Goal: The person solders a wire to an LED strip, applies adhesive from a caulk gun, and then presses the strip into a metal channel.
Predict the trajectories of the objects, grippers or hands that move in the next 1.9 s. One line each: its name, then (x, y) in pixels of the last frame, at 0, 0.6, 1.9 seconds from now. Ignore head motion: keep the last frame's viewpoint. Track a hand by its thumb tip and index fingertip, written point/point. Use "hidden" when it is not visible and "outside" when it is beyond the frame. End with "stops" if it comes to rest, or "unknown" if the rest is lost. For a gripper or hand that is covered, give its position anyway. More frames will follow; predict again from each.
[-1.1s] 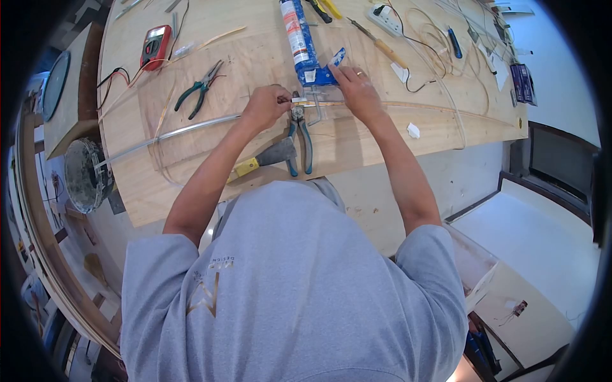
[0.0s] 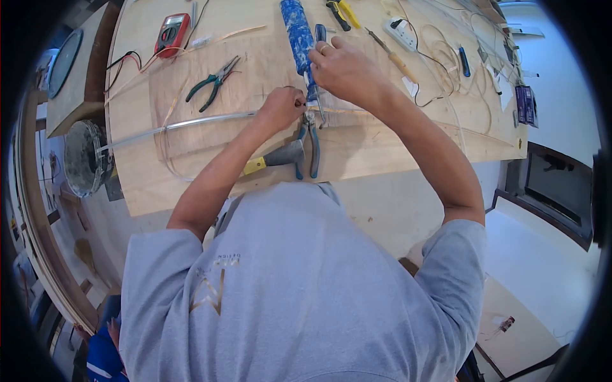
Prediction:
blue caulk gun: (302, 50) (302, 55) (312, 62)
right hand: (328, 74)/(328, 76) (325, 82)/(327, 79) (330, 86)/(334, 46)

